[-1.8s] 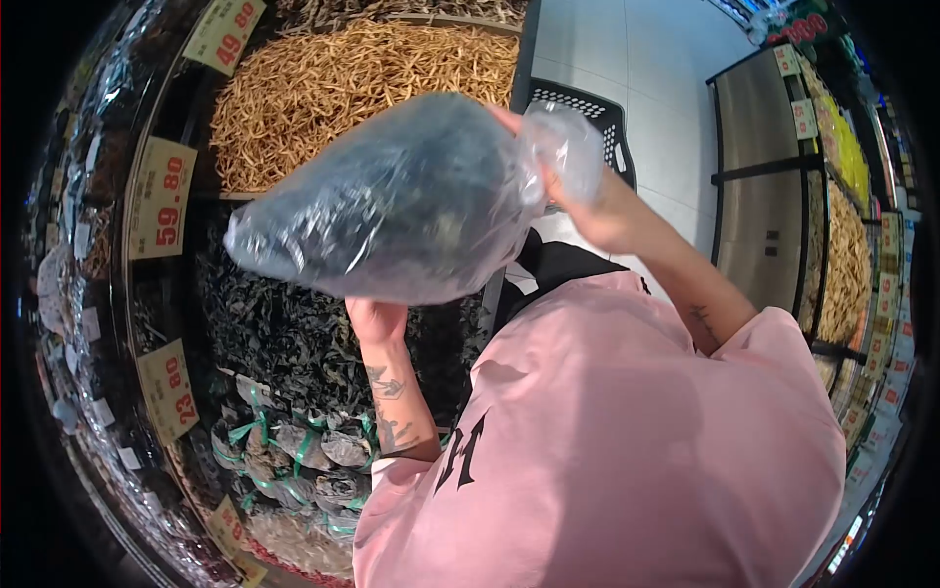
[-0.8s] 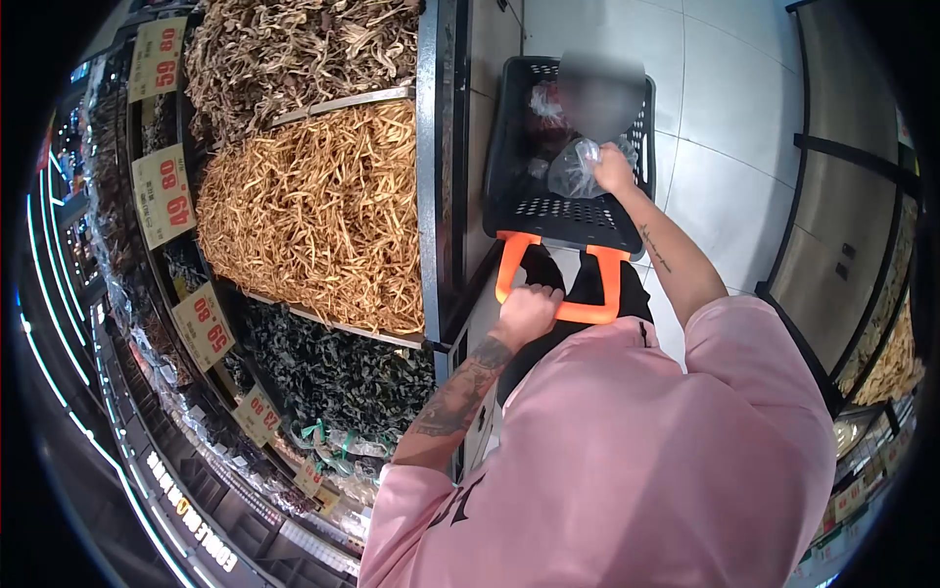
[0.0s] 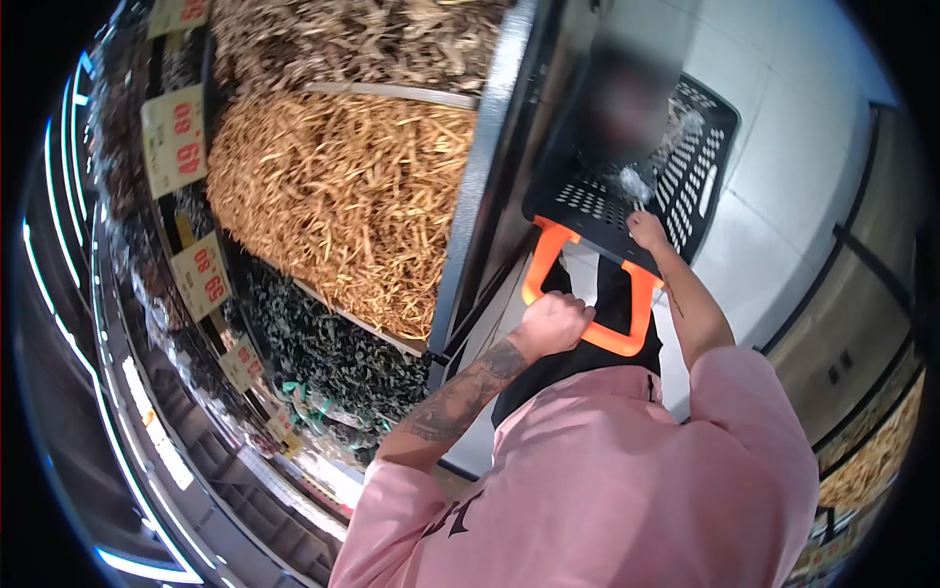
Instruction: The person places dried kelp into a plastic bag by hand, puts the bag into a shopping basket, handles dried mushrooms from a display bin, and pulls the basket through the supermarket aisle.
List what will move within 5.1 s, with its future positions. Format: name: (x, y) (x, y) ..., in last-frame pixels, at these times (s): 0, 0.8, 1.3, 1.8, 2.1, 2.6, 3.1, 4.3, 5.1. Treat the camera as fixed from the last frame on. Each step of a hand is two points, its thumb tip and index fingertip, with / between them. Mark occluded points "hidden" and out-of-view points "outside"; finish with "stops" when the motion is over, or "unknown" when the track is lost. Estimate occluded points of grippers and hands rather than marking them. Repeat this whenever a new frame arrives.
clear plastic bag of dried kelp: (624, 169) (606, 190) (611, 169) (668, 141) (754, 101) hidden hidden (532, 365) (226, 122)
black shopping basket with orange handle: (634, 173) (606, 189) (611, 155) (618, 161) (606, 181) (678, 68) stops
left hand: (578, 326)/(575, 319) (609, 307)/(607, 304) (637, 279)/(624, 282) (625, 284)/(627, 276) (624, 303)/(627, 274) (512, 265)/(535, 260) (462, 304)/(481, 307) (485, 392)/(489, 390) (177, 155)/(177, 165)
right hand: (629, 220)/(630, 221) (618, 208)/(625, 206) (620, 191)/(627, 194) (703, 131)/(703, 137) (813, 112)/(793, 108) (795, 262)/(803, 266) (787, 271)/(793, 270) (833, 139)/(830, 133) (812, 400)/(814, 389)

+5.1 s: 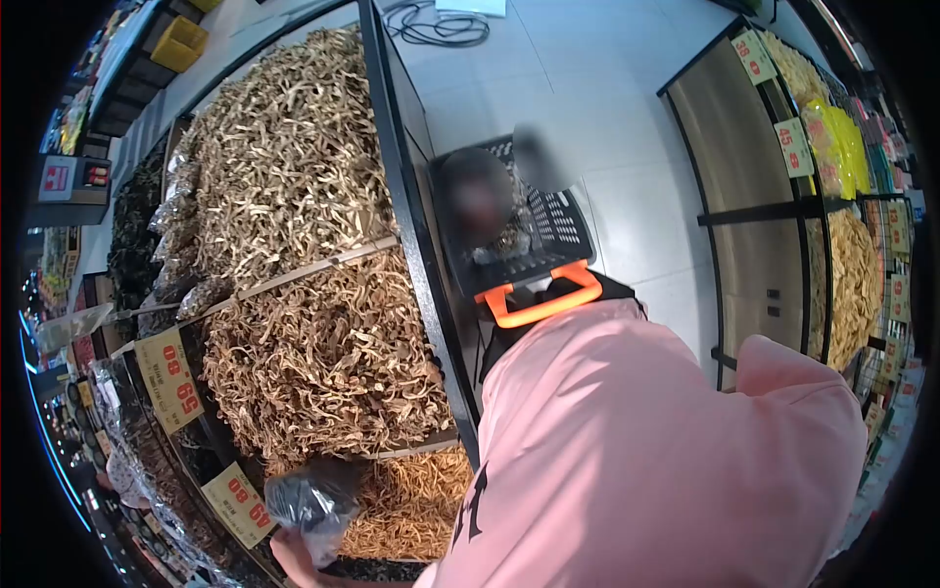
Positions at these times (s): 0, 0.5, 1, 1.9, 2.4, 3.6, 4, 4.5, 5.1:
clear plastic bag of dried kelp: (314, 503) (305, 492) (286, 516) stops
black shopping basket with orange handle: (514, 220) (514, 220) (466, 136) (426, 53) (430, 18) (345, 22) (328, 16) (310, 24) (265, 66)
left hand: (292, 531)/(292, 535) (252, 501)/(241, 511) (303, 258)/(285, 273) (460, 84)/(453, 76) (448, 50)/(442, 52) (394, 5)/(392, 10) (369, 4)/(367, 9) (348, 10)/(346, 14) (301, 32)/(300, 36)
right hand: (727, 391)/(726, 382) (670, 320)/(663, 313) (516, 194)/(513, 191) (463, 86)/(467, 84) (454, 40)/(455, 39) (392, 3)/(389, 0) outside (346, 6)/(342, 6) (301, 32)/(297, 31)

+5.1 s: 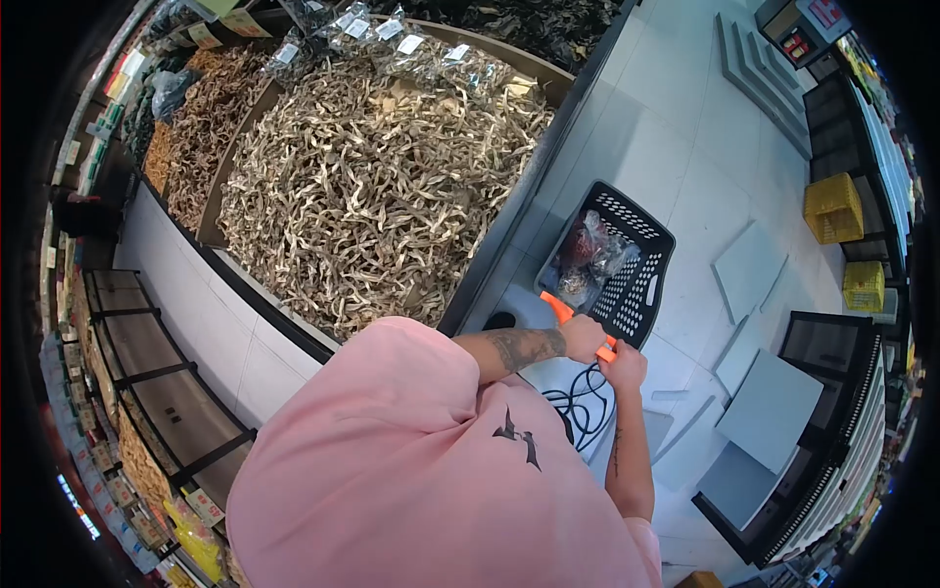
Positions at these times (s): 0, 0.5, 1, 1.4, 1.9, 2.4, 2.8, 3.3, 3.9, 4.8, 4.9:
black shopping basket with orange handle: (607, 265) (620, 199) (673, 170) (677, 162) (678, 110) (659, 84) (659, 60) (677, 47) (651, 42) (597, 64) (597, 64)
left hand: (588, 354)/(587, 347) (624, 299)/(622, 295) (645, 261)/(639, 253) (632, 249)/(626, 244) (662, 194)/(657, 190) (673, 166)/(669, 164) (679, 141)/(675, 140) (674, 115)/(669, 110) (590, 41)/(580, 32) (412, 130)/(404, 129) (410, 125)/(402, 124)
right hand: (601, 354)/(614, 353) (634, 301)/(646, 297) (654, 261)/(664, 256) (647, 253)/(650, 248) (670, 197)/(677, 195) (675, 175)/(682, 171) (685, 145)/(689, 140) (685, 119)/(686, 115) (676, 103)/(675, 101) (625, 96)/(630, 91) (621, 93)/(627, 88)

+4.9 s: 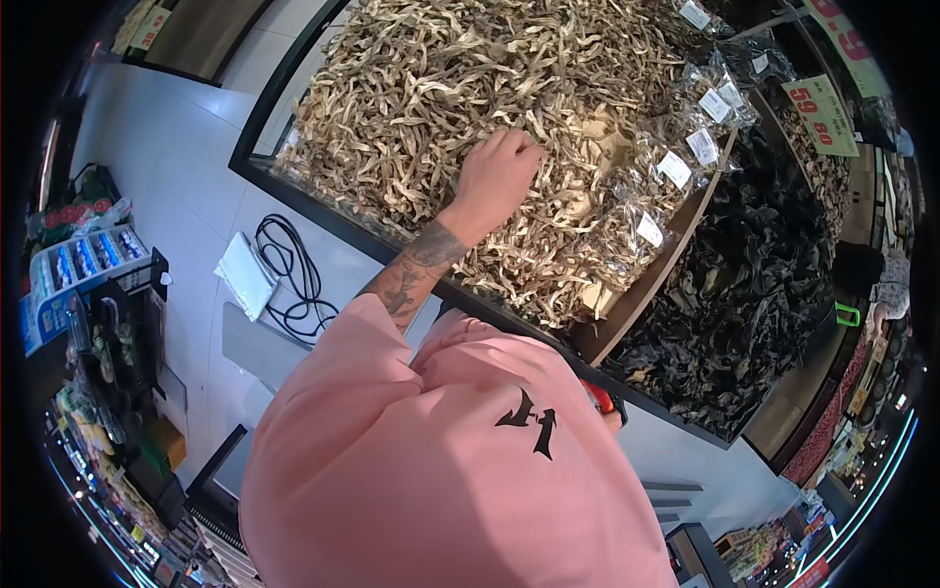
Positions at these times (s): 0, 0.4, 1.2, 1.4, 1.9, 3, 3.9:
long-stemmed brown dried mushroom: hidden (549, 149) (685, 274) (690, 307) (633, 315) (653, 395) (645, 387)
left hand: (535, 168)/(537, 156) (544, 157)/(548, 148) (625, 250)/(649, 220) (630, 272)/(663, 241) (611, 245)/(642, 242) (656, 347)/(687, 322) (649, 365)/(643, 367)
right hand: (596, 408)/(602, 415) (599, 407)/(605, 412) (599, 405)/(605, 410) (599, 404)/(606, 409) (599, 403)/(606, 409) (651, 371)/(644, 402) (635, 399)/(644, 422)

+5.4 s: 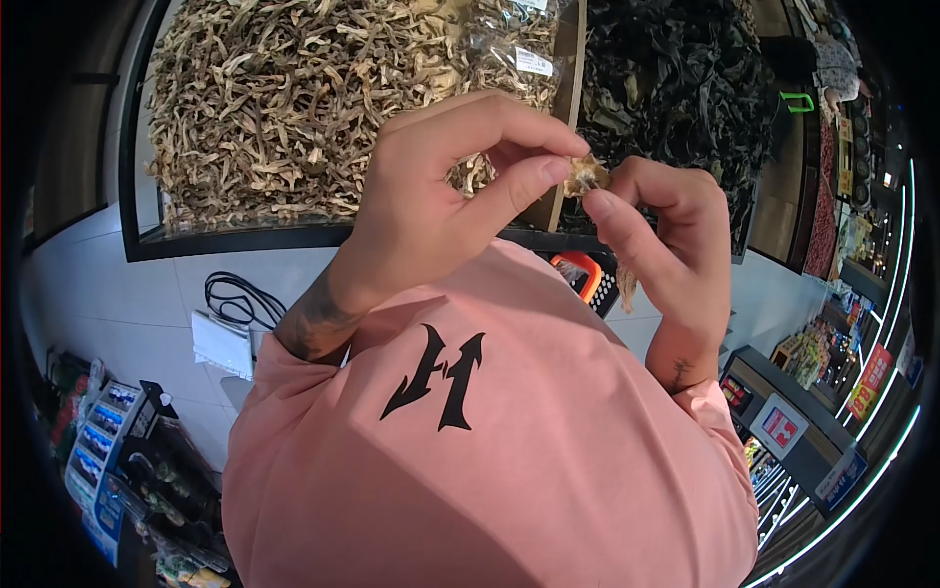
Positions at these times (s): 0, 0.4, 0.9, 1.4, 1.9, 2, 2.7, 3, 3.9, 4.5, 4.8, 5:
long-stemmed brown dried mushroom: (587, 179) (588, 185) (573, 191) (569, 189) (555, 193) (552, 194) hidden hidden hidden hidden hidden hidden
pale round-capped dried mushroom: hidden hidden hidden hidden hidden hidden hidden hidden hidden hidden (179, 157) (184, 122)
left hand: (551, 169)/(560, 147) (543, 183)/(564, 153) (539, 180)/(553, 169) (529, 180)/(535, 167) (525, 168)/(531, 171) (518, 155)/(524, 163) (388, 107)/(374, 97) (326, 80)/(273, 62) (241, 83)/(230, 73) (180, 164)/(162, 167) (190, 154)/(178, 151) (197, 124)/(188, 114)
right hand: (585, 202)/(608, 232) (580, 214)/(605, 232) (563, 222)/(587, 236) (560, 219)/(587, 232) (552, 224)/(578, 231) (554, 228)/(580, 235) (526, 111)/(545, 94) (534, 168)/(543, 146) (506, 176)/(514, 150) (496, 181)/(505, 154) stops

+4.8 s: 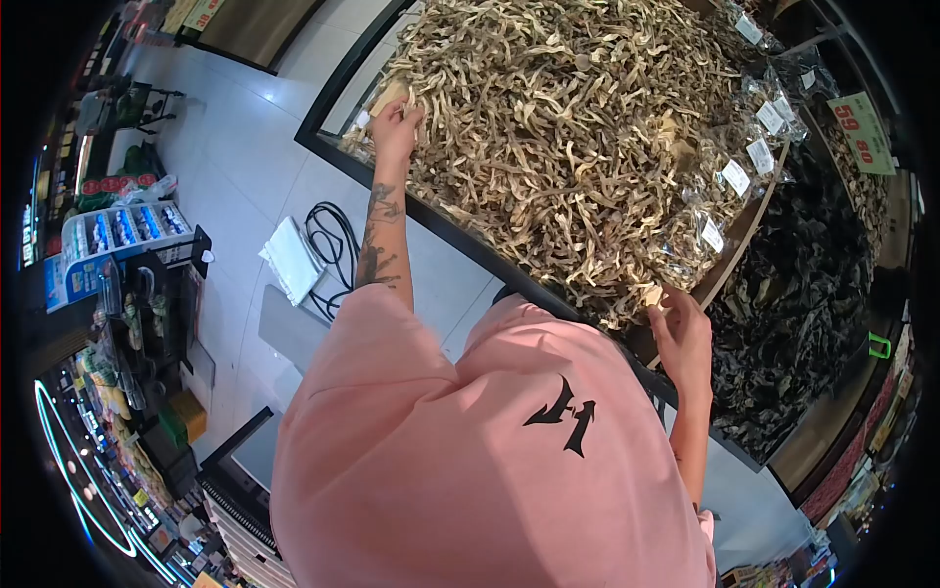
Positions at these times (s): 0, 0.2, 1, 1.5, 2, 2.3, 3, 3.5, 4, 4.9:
pale round-capped dried mushroom: (410, 103) (447, 85) (695, 223) (734, 267) (732, 298) (739, 305) (738, 318) (733, 313) (729, 310) (727, 319)
left hand: (423, 109)/(410, 97) (458, 97)/(453, 81) (687, 219)/(694, 187) (706, 246)/(709, 197) (730, 282)/(730, 279) (733, 300)/(745, 279) (722, 327)/(751, 305) (713, 325)/(746, 300) (713, 329)/(744, 292) (714, 328)/(737, 313)
right hand: (653, 311)/(668, 292) (656, 312)/(669, 294) (704, 280)/(719, 258) (734, 271)/(734, 271) (739, 306)/(734, 306) (741, 309)/(737, 309) (756, 329)/(740, 325) (748, 330)/(734, 317) (742, 321)/(729, 326) (730, 334)/(722, 323)

